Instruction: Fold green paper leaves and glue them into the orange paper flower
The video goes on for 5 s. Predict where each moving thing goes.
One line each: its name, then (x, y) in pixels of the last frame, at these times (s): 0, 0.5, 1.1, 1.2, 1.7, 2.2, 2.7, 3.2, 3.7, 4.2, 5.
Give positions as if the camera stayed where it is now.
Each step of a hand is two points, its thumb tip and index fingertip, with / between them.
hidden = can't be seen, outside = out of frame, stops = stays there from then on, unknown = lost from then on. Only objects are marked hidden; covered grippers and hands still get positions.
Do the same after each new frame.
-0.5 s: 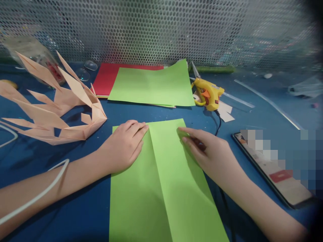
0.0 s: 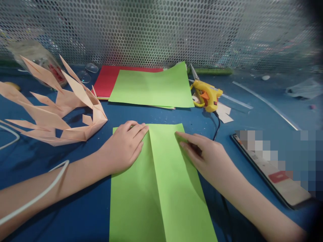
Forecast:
green paper half-sheet: (180, 183) (180, 183) (181, 182) (182, 181) (179, 175) (178, 174) (178, 174) (181, 173) (178, 171) (173, 170) (173, 170)
green paper half-sheet: (133, 184) (133, 184) (133, 182) (133, 182) (133, 176) (133, 176) (133, 175) (134, 175) (133, 171) (131, 170) (130, 170)
left hand: (143, 140)/(149, 129) (142, 141)/(149, 131) (156, 173)/(150, 136) (156, 172)/(150, 135) (148, 151)/(149, 129) (156, 173)/(150, 131) (153, 162)/(151, 134) (158, 166)/(149, 129) (154, 153)/(147, 125) (150, 150)/(148, 128) (151, 171)/(150, 141)
right hand: (184, 142)/(173, 135) (183, 142)/(174, 136) (185, 141)/(176, 135) (184, 140)/(176, 135) (183, 141)/(175, 136) (183, 141)/(172, 138) (184, 141)/(173, 137) (184, 140)/(174, 136) (181, 140)/(172, 136) (182, 146)/(169, 142) (183, 147)/(169, 144)

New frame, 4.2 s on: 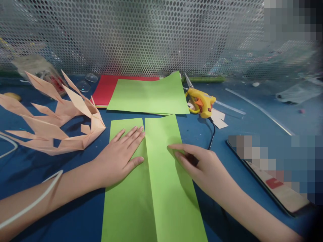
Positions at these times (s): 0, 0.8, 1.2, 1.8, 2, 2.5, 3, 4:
left hand: (148, 158)/(146, 135) (149, 180)/(148, 148) (146, 176)/(149, 145) (148, 178)/(148, 142) (149, 179)/(148, 145) (149, 180)/(148, 143) (147, 176)/(150, 152) (153, 213)/(150, 152)
right hand: (179, 153)/(166, 149) (180, 154)/(167, 151) (181, 154)/(167, 151) (182, 154)/(168, 150) (181, 153)/(168, 150) (182, 153)/(169, 151) (183, 153)/(170, 151) (180, 151)/(174, 147)

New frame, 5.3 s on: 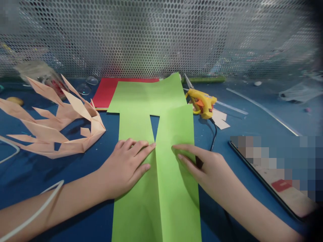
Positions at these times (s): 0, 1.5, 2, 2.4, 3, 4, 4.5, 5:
green paper half-sheet: (178, 171) (185, 169) (189, 167) (190, 168) (193, 168) (195, 169) (197, 168) (199, 169)
green paper half-sheet: (137, 171) (140, 164) (141, 158) (143, 162) stops
left hand: (150, 161)/(155, 147) (161, 238)/(162, 169) (155, 237)/(164, 176) (155, 238)/(166, 186) (152, 241)/(170, 203) outside/(172, 237) outside/(171, 234) outside/(172, 237)
right hand: (182, 156)/(171, 150) (183, 162)/(181, 149) (184, 162)/(184, 149) (185, 162)/(184, 151) (187, 171)/(184, 152) (198, 183)/(183, 152) stops

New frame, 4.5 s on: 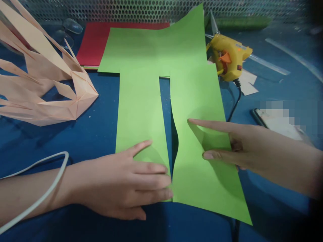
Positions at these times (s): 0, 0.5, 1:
left hand: (152, 212)/(170, 195) (151, 210)/(171, 197) (151, 208)/(175, 203)
right hand: (201, 152)/(190, 121) (203, 151)/(191, 121) (207, 150)/(192, 120)

